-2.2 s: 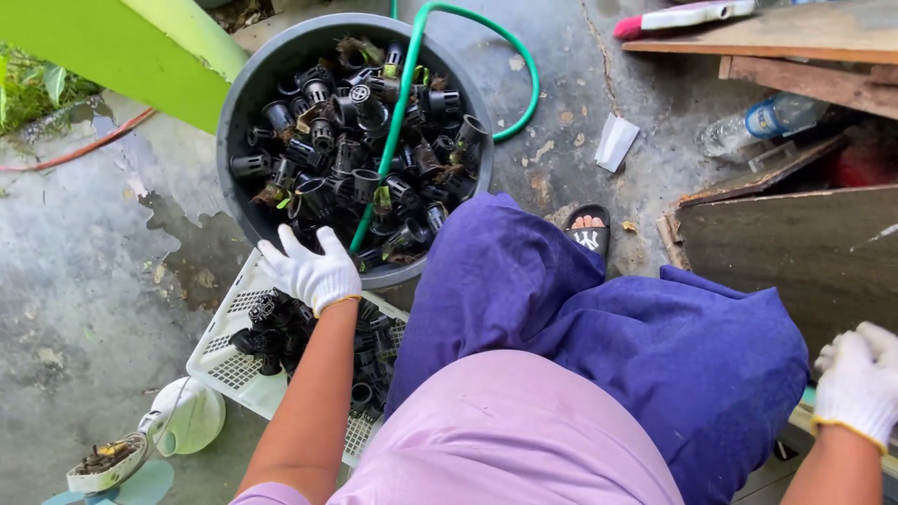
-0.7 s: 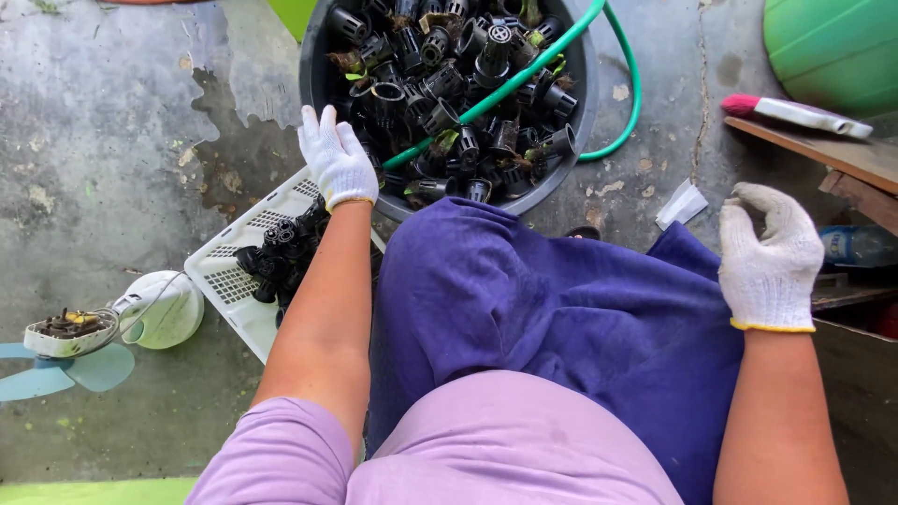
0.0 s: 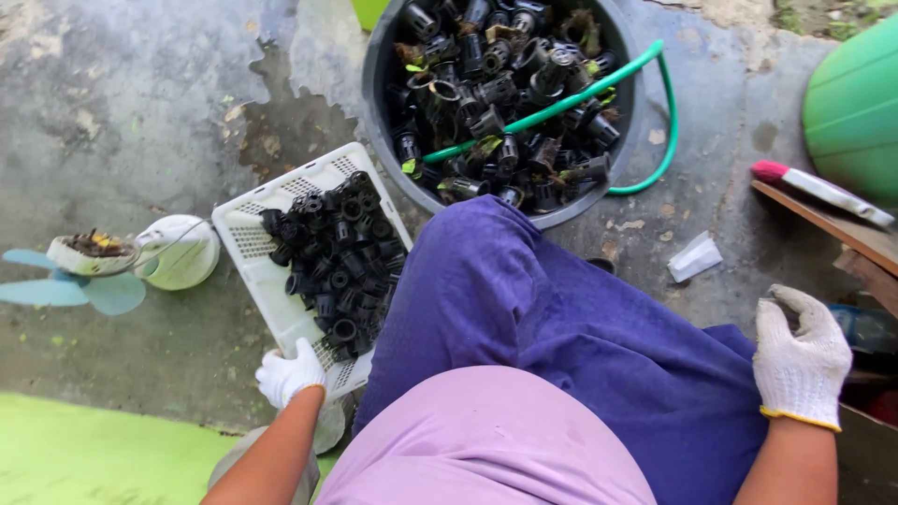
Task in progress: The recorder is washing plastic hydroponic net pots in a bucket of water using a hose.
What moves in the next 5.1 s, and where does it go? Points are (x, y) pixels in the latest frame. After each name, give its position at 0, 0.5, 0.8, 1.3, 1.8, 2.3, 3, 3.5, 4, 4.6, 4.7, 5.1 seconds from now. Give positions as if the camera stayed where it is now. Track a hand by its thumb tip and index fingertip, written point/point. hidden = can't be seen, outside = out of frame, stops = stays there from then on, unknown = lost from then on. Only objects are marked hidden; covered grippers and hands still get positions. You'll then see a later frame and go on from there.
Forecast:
white plastic basket: (320, 269) (304, 203) (295, 168) (315, 80) stops
green garden hose: (564, 105) (564, 105) (564, 105) (564, 105) (564, 105) (564, 105) (558, 110) (580, 106) (660, 106) (656, 166) (659, 145) (664, 151)
left hand: (308, 336)/(285, 347) (287, 288)/(284, 303) (259, 248)/(245, 246) (351, 272)/(320, 251) (310, 218)/(303, 216) (441, 118)/(432, 122) (498, 190)/(490, 198) (456, 178)/(456, 179) (442, 88)/(447, 80) (441, 91)/(437, 97) (440, 95)/(436, 101) (436, 99)/(431, 103)
right hand: (770, 307)/(776, 300) (754, 311)/(764, 304) (754, 313)/(763, 306) (726, 261)/(736, 253) (680, 138)/(681, 123) (612, 129)/(610, 109) (553, 145)/(542, 127) (579, 135)/(582, 119) (669, 124)/(675, 115) (667, 158)/(669, 145) (671, 141)/(674, 135) (670, 135)/(676, 131)

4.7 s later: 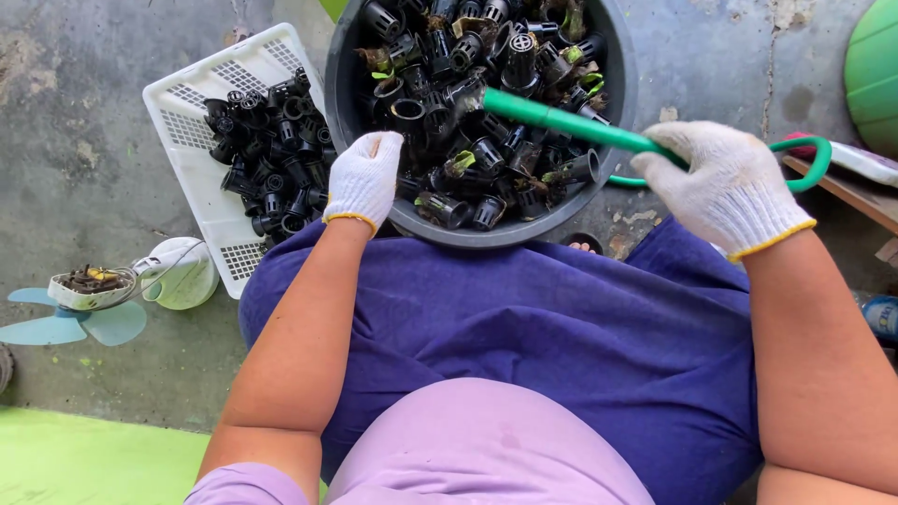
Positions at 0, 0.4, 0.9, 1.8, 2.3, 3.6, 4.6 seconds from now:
green garden hose: (652, 147) (658, 154) (591, 111) (723, 150) (697, 171) (629, 170) (637, 173)
black plastic net pot: hidden hidden hidden hidden hidden (418, 118) (446, 120)
left hand: (395, 137)/(397, 139) (392, 140)/(393, 142) (398, 142)/(398, 142) (394, 142)/(397, 143) (414, 142)/(416, 129) (438, 112)/(426, 104) (458, 128)/(442, 91)
right hand: (637, 166)/(644, 154) (635, 159)/(645, 151) (565, 120)/(580, 122) (694, 161)/(713, 146) (677, 184)/(691, 176) (606, 184)/(616, 161) (614, 185)/(629, 162)

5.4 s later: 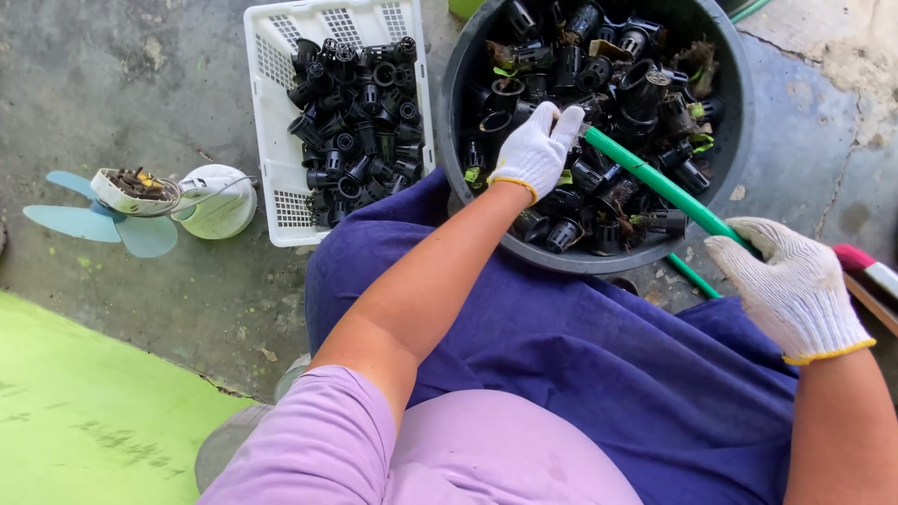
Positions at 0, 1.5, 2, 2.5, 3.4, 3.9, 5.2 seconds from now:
green garden hose: (723, 233) hidden (772, 258) (720, 220) (678, 233) (668, 231) (670, 234)
black plastic net pot: hidden hidden outside (544, 46) (558, 92) (551, 109) (546, 111)
left hand: (579, 115)/(560, 133) (381, 27)/(382, 13) outside (546, 42)/(545, 25) (560, 90)/(554, 86) (566, 97)/(561, 92) (552, 111)/(558, 101)

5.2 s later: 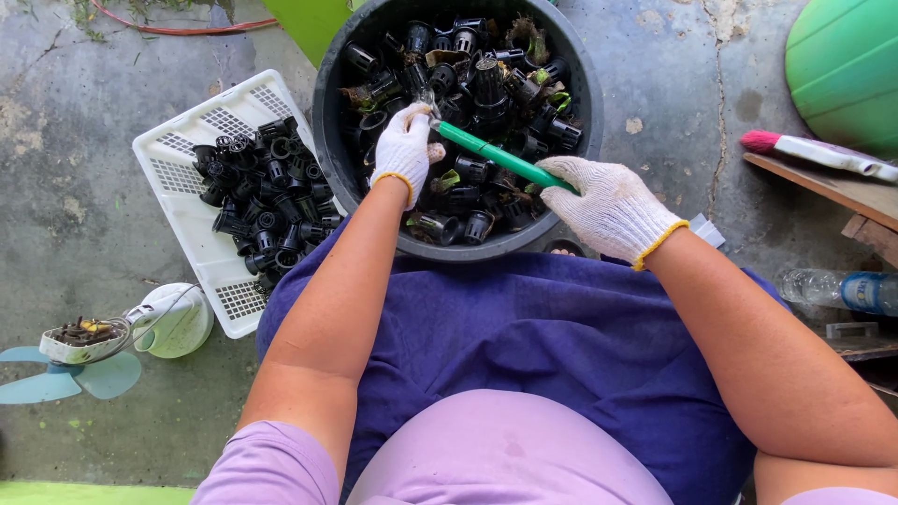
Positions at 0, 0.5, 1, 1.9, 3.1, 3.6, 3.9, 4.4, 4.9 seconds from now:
green garden hose: (554, 182) (551, 181) (549, 178) (576, 142) (529, 205) stops
black plastic net pot: (424, 118) (425, 128) (427, 122) (415, 164) (426, 160) (446, 158) (443, 168) (456, 168) (469, 164)
left hand: (427, 115)/(431, 106) (417, 129)/(422, 114) (431, 116)/(430, 107) (418, 165)/(412, 147) (426, 163)/(419, 142) (431, 154)/(437, 143) (457, 173)/(444, 149) (446, 156)/(458, 153) (456, 159)/(464, 148)
right hand: (543, 194)/(537, 168) (542, 194)/(535, 170) (541, 189)/(537, 165) (570, 146)/(573, 138) (542, 177)/(558, 147) (441, 171)/(451, 168) (460, 144)/(441, 155) (477, 138)/(457, 161) (486, 133)/(466, 157)

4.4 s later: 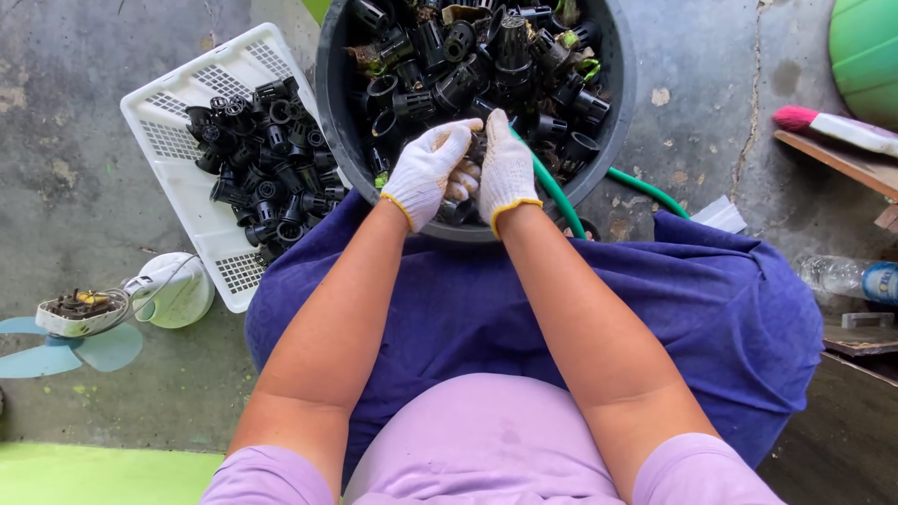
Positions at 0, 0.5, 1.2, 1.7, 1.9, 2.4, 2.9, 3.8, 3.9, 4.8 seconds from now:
green garden hose: (561, 201) (561, 201) (561, 201) (531, 152) (522, 132) (600, 146) (700, 163) (715, 233) (686, 229) (628, 208)
black plastic net pot: (474, 144) (490, 141) (473, 133) (444, 126) (428, 122) (470, 103) (513, 84) (513, 101) (505, 109) (489, 118)
left hand: (466, 133)/(478, 128) (478, 139)/(486, 124) (495, 152)/(468, 103) (472, 134)/(455, 103) (446, 114)/(446, 109) (442, 148)/(459, 111) (517, 98)/(529, 72) (528, 60)/(524, 69) (525, 70)/(518, 74) (504, 80)/(496, 105)
right hand: (499, 111)/(475, 136) (510, 105)/(487, 133) (503, 111)/(461, 124) (517, 140)/(525, 124) (523, 125)/(529, 102) (511, 150)/(491, 113) (577, 144)/(564, 120) (604, 174)/(609, 147) (588, 171)/(586, 144) (554, 185)/(547, 155)

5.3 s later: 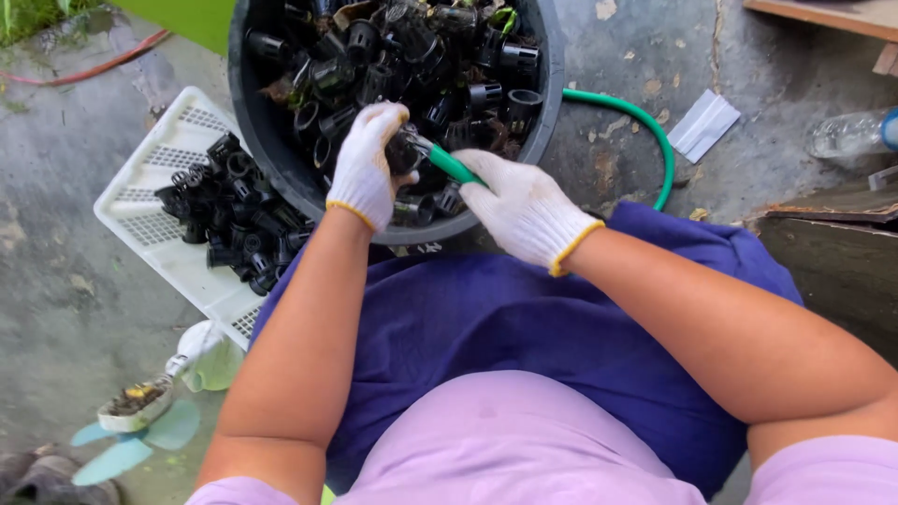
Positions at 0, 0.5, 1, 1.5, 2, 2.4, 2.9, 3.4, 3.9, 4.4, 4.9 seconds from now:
green garden hose: (470, 177) (502, 152) (499, 163) (437, 121) (482, 158) (483, 166) (479, 173) (480, 174) (475, 174) (502, 170) (516, 134)
black plastic net pot: (401, 150) (421, 119) (417, 114) (415, 121) (414, 128) (418, 134) (416, 121) (424, 135) (416, 128) (450, 140) (487, 139)
left hand: (391, 113)/(399, 112) (410, 83)/(418, 79) (410, 78)/(415, 74) (431, 120)/(431, 85) (416, 90)/(417, 100) (422, 91)/(421, 113) (452, 125)/(434, 110) (419, 93)/(431, 124) (446, 108)/(434, 118) (418, 95)/(467, 121) (475, 141)/(480, 110)
right hand: (464, 188)/(451, 163) (495, 159)/(493, 128) (493, 176)/(489, 148) (434, 140)/(425, 127) (477, 167)/(474, 149) (477, 174)/(473, 157) (472, 183)/(471, 164) (472, 184)/(472, 167) (470, 187)/(470, 167) (469, 176)/(488, 159) (491, 138)/(497, 143)

